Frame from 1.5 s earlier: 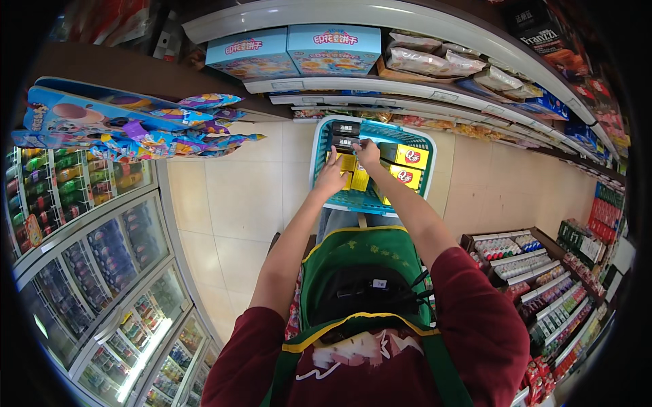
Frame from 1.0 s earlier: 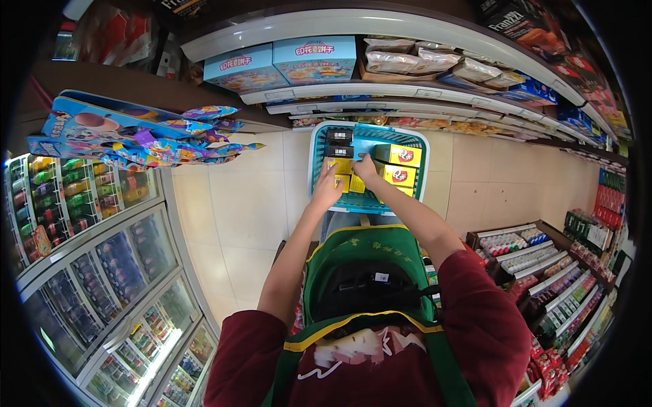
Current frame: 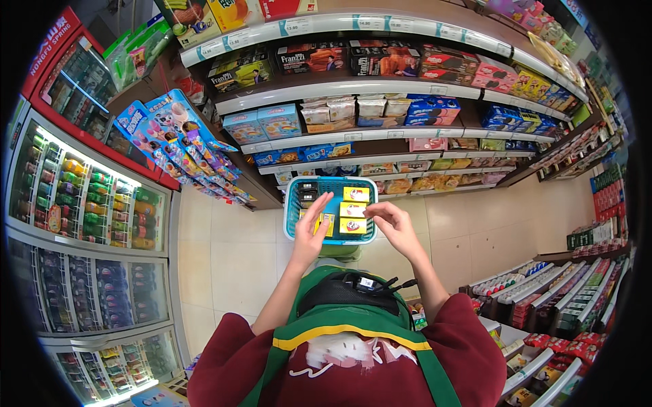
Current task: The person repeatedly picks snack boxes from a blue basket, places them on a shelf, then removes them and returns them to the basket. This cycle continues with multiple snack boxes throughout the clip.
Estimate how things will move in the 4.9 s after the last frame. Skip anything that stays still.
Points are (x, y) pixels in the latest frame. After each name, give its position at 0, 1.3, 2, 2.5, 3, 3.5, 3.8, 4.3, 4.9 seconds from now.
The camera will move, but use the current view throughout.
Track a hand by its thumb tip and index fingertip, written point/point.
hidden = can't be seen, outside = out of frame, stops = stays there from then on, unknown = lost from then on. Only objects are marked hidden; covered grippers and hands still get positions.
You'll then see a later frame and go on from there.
black Franzzi cookie box: (384, 59) (384, 59) (381, 60) (398, 79) (381, 140) (356, 176) (324, 185) (316, 181) (330, 187)
left hand: (327, 222)/(325, 194) (359, 107)/(361, 87) (354, 75)/(355, 60) (369, 96)/(373, 71) (368, 175)/(357, 151) (346, 207)/(332, 185) (334, 213)/(312, 201) (334, 205)/(312, 179) (340, 210)/(324, 193)
right hand: (374, 218)/(368, 210) (419, 128)/(418, 117) (396, 75)/(393, 52) (411, 98)/(412, 78) (403, 168)/(401, 138) (361, 205)/(361, 141) (327, 215)/(329, 149) (324, 199)/(311, 160) (338, 198)/(326, 181)

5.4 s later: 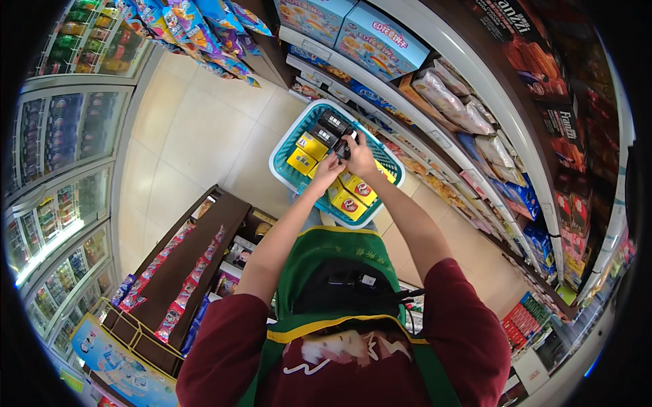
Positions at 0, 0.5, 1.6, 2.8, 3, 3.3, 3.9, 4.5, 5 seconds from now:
brown Nabati cookie box: (579, 207) (579, 207) (579, 207) (579, 207) (579, 207) (579, 207) (572, 206) (567, 263) (514, 314)
left hand: (343, 166)/(336, 152) (339, 160)/(335, 149) (337, 212)/(357, 190) (478, 291)/(489, 282) (489, 288)/(501, 278) (507, 247)/(525, 232) (559, 175)/(564, 148) (549, 253)/(568, 231) (496, 325)/(507, 327)
right hand: (343, 163)/(343, 138) (343, 162)/(351, 130) (467, 262)/(470, 254) (488, 303)/(490, 300) (492, 304)/(494, 301) (510, 288)/(514, 283) (562, 227)/(577, 224) (543, 275)/(563, 268) (508, 294)/(521, 280)

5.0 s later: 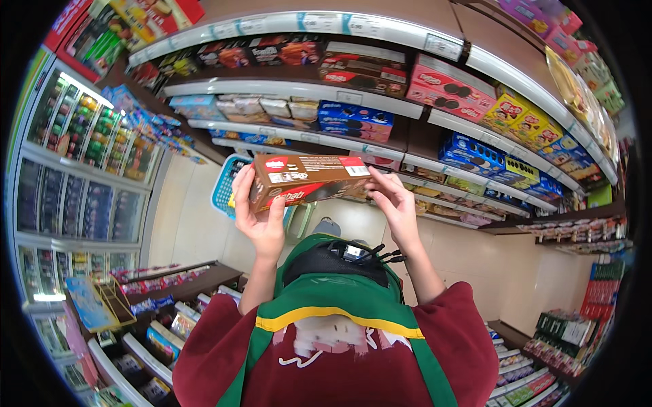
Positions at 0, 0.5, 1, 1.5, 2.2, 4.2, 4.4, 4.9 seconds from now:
brown Nabati cookie box: (310, 179) (275, 224) (242, 208) (242, 184) (259, 179) (264, 185) (257, 181) (257, 181)
left hand: (281, 195)/(248, 169) (290, 233)/(263, 211) (256, 223)/(240, 198) (255, 199)/(238, 180) (276, 202)/(266, 195) (252, 202)/(245, 194) (235, 202)/(229, 191) (233, 211)/(232, 194)
right hand: (371, 197)/(369, 169) (291, 235)/(265, 202) (250, 215)/(233, 195) (244, 193)/(236, 174) (255, 181)/(249, 165) (266, 186)/(262, 170) (257, 174)/(254, 165) (288, 196)/(287, 186)

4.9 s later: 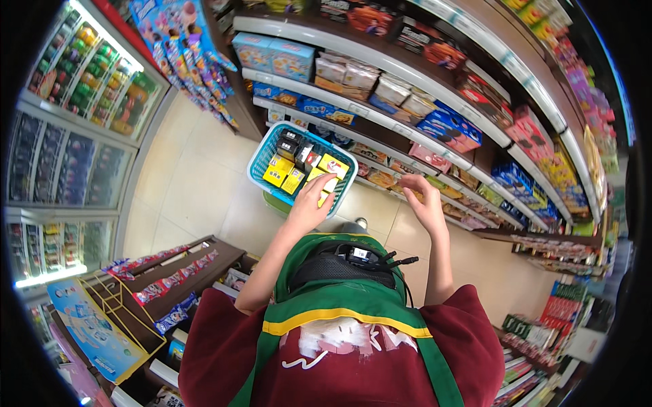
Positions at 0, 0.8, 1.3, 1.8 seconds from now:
left hand: (333, 196)/(334, 175) (453, 228)/(462, 209) (491, 173)/(498, 151) (516, 120)/(509, 98)
right hand: (405, 189)/(403, 179) (489, 239)/(491, 230) (509, 235)/(514, 226) (534, 166)/(544, 162)

